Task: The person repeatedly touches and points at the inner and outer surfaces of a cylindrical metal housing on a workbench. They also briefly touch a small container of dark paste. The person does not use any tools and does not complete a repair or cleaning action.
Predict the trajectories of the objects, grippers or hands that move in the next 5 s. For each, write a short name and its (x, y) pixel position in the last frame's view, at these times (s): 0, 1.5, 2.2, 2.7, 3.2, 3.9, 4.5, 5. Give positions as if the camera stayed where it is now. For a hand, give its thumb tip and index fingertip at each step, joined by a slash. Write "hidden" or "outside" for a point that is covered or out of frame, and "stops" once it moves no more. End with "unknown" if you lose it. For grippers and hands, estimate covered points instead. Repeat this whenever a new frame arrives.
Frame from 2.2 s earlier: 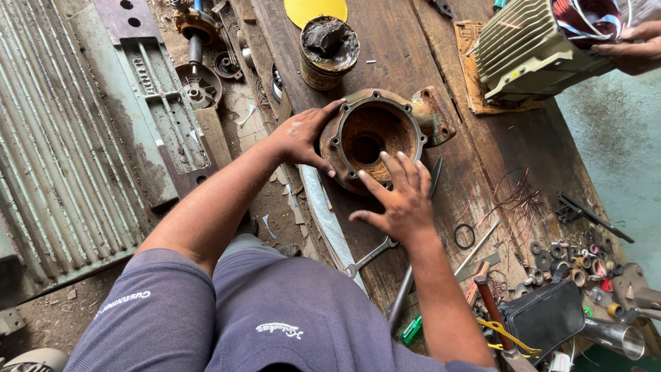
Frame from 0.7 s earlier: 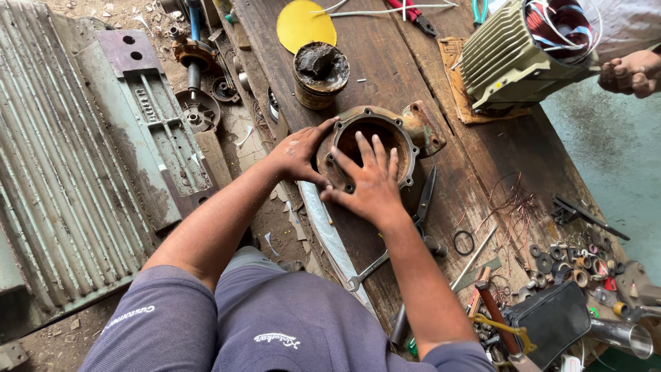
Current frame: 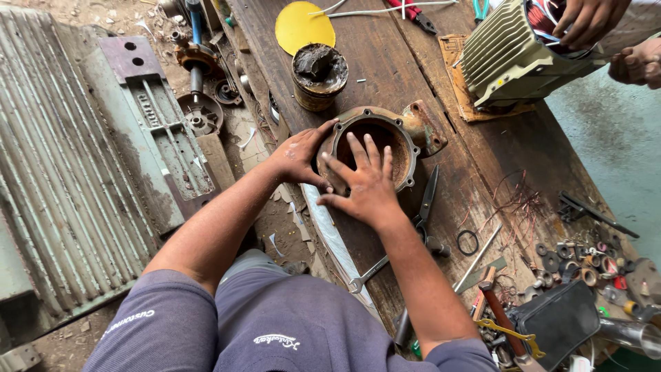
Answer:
left hand: (336, 193)/(342, 109) (334, 197)/(338, 115) (339, 200)/(345, 106) (340, 199)/(345, 106) (338, 199)/(343, 110) (335, 200)/(340, 112) (331, 199)/(330, 115) (339, 213)/(315, 137)
right hand: (314, 203)/(321, 153) (320, 231)/(355, 189) (305, 223)/(348, 189) (309, 224)/(348, 188) (345, 229)/(387, 199) (368, 230)/(396, 191) (383, 216)/(402, 179) (387, 216)/(406, 182)

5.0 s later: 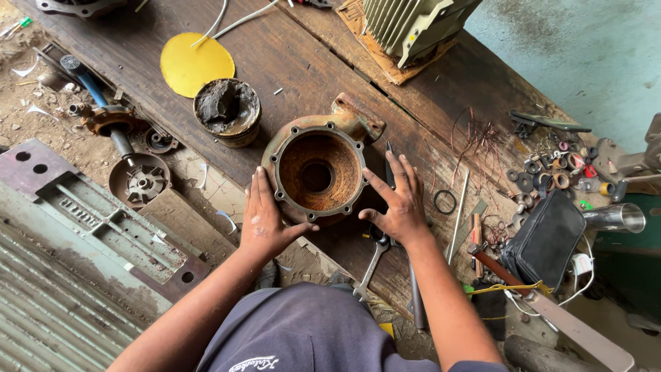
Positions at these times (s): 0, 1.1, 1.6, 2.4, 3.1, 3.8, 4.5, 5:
rusty round metal pump housing: (318, 168) (320, 166) (321, 164) (322, 178) (315, 183) stops
left hand: (316, 229)/(258, 169) (315, 223)/(260, 155) (318, 221)/(258, 166) (282, 183)/(281, 148) (278, 195)/(267, 149) (245, 139)/(166, 76) (248, 137)/(192, 82) (250, 136)/(192, 81)
right hand: (361, 216)/(365, 172) (365, 209)/(389, 154) (375, 64)/(357, 69) (440, 194)/(416, 170) (301, 176)/(308, 134) (248, 156)/(244, 100) (236, 167)/(243, 116) (249, 166)/(252, 115)

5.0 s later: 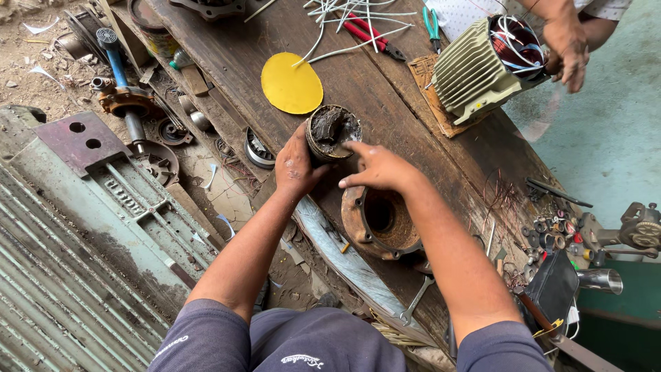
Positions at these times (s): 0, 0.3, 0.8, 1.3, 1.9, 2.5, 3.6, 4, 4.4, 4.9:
left hand: (342, 160)/(313, 104) (340, 161)/(310, 104) (342, 161)/(310, 104) (341, 159)/(311, 103) (343, 160)/(313, 103) (337, 151)/(310, 97) (358, 254)/(363, 170) stops
right hand: (337, 187)/(339, 141) (332, 191)/(331, 150) (341, 186)/(342, 146) (337, 182)/(333, 145) (331, 186)/(324, 151) (446, 245)/(427, 204) (407, 265)/(429, 232) (406, 271)/(420, 240) (402, 275)/(415, 244) (404, 284)/(417, 245)

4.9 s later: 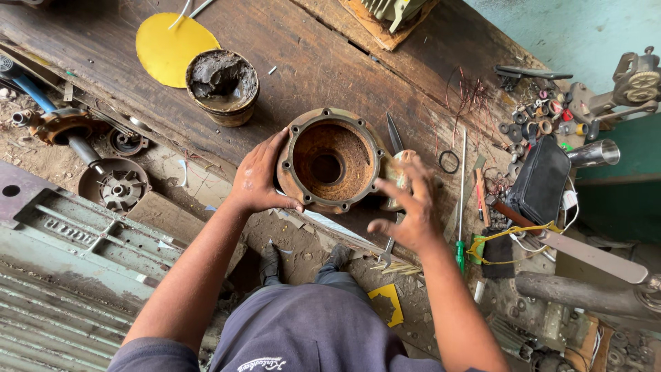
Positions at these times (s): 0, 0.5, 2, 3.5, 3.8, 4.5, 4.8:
right hand: (368, 228)/(377, 182) (366, 238)/(376, 195) (345, 242)/(360, 191) (375, 229)/(379, 181) (349, 252)/(356, 199) (347, 254)/(358, 198) (334, 255)/(346, 203)

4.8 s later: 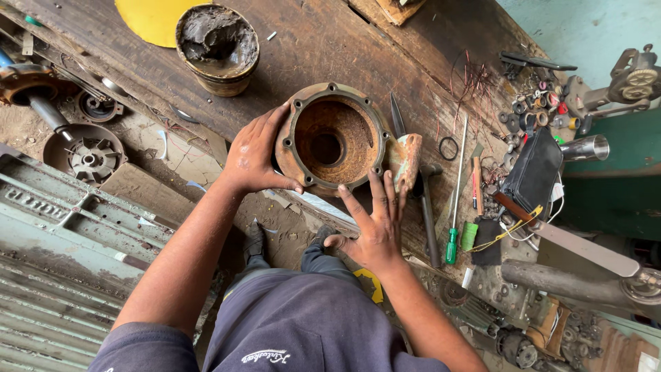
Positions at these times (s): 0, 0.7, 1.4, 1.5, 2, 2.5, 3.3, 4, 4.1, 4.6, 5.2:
left hand: (313, 195)/(290, 92) (312, 193)/(290, 93) (270, 125)/(214, 67) (252, 102)/(161, 31) (243, 79)/outside (236, 83)/outside (280, 98)/(284, 84) (283, 103)/(283, 91) stops
right hand: (330, 239)/(344, 185) (348, 225)/(367, 174) (281, 129)/(284, 77) (251, 124)/(254, 63) (219, 125)/(232, 57) (235, 115)/(240, 55) (338, 224)/(377, 177) (348, 217)/(375, 172) (342, 221)/(369, 177) (343, 221)/(366, 177) (329, 243)/(348, 190)

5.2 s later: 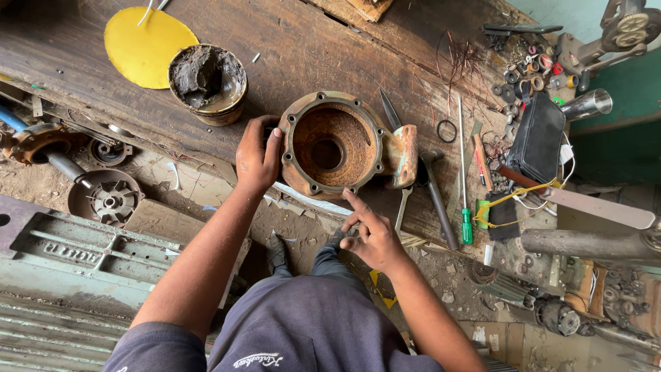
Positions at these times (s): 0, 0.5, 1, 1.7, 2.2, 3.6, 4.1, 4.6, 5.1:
left hand: (281, 118)/(278, 105) (281, 118)/(279, 105) (283, 118)/(279, 104) (283, 119)/(279, 105) (284, 120)/(280, 107) (272, 104)/(272, 105) (269, 99)/(267, 101) (270, 98)/(265, 101) (265, 102)/(262, 106)
right hand: (344, 243)/(354, 189) (333, 232)/(354, 181) (301, 243)/(332, 185) (288, 237)/(326, 179) (354, 212)/(385, 165) (372, 191)/(379, 135) (372, 189)/(366, 133) (364, 166)/(346, 116) (391, 188)/(371, 138)

